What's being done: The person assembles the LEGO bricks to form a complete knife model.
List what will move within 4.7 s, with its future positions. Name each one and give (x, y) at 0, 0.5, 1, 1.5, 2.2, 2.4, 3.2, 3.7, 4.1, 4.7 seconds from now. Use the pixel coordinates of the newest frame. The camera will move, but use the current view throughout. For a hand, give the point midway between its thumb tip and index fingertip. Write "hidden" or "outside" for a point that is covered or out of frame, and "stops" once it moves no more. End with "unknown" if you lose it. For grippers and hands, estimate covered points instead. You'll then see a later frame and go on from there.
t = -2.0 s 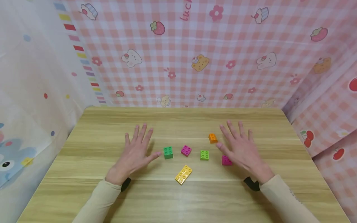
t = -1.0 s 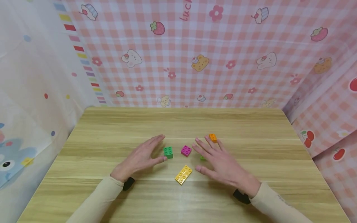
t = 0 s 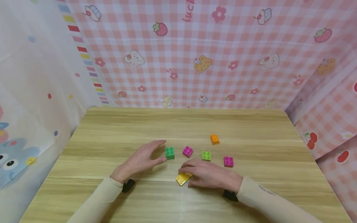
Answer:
dark green square brick: (170, 153) (170, 153) (170, 153) (174, 160) (182, 170) (181, 170) (181, 174) stops
long yellow plate brick: (184, 177) (187, 177) (197, 168) (201, 162) (194, 161) (191, 162) (182, 166) stops
right hand: (182, 176) (187, 173) (197, 167) (200, 159) (193, 159) (190, 161) (183, 165) stops

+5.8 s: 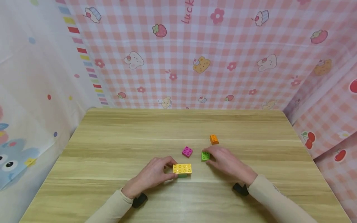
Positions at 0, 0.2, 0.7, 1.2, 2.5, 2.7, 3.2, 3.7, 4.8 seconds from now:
lime green square brick: (206, 157) (204, 157) (199, 157) (192, 161) (184, 168) stops
right hand: (203, 154) (202, 154) (196, 154) (189, 159) (182, 165) (182, 166) (182, 167) (187, 157) (184, 150)

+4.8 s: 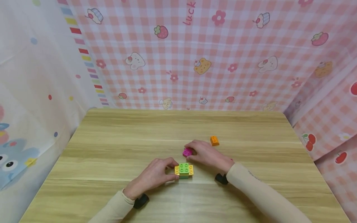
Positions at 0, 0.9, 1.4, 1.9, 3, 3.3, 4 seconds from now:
magenta square brick: (187, 152) (192, 152) (191, 158) (188, 163) (185, 168) stops
right hand: (185, 151) (190, 150) (188, 157) (186, 162) (183, 166) (183, 164) (207, 158)

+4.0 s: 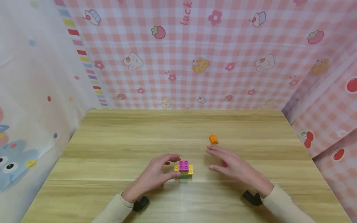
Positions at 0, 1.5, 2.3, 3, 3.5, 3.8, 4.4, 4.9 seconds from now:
magenta square brick: (225, 164) (224, 158) (214, 157) (202, 158) (193, 161) (189, 162) (186, 164) (186, 165)
right hand: (206, 157) (220, 156) (210, 155) (199, 156) (191, 160) (187, 160) (183, 164) (183, 164)

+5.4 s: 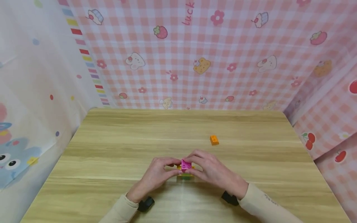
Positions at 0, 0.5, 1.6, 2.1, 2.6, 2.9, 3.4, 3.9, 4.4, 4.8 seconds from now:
orange square brick: (214, 140) (214, 140) (214, 140) (214, 140) (211, 142) (208, 145) (205, 148) (201, 151) (194, 155) (190, 159)
right hand: (183, 165) (185, 162) (210, 136) (211, 138) (208, 139) (205, 142) (203, 145) (199, 148) (193, 153) (189, 157)

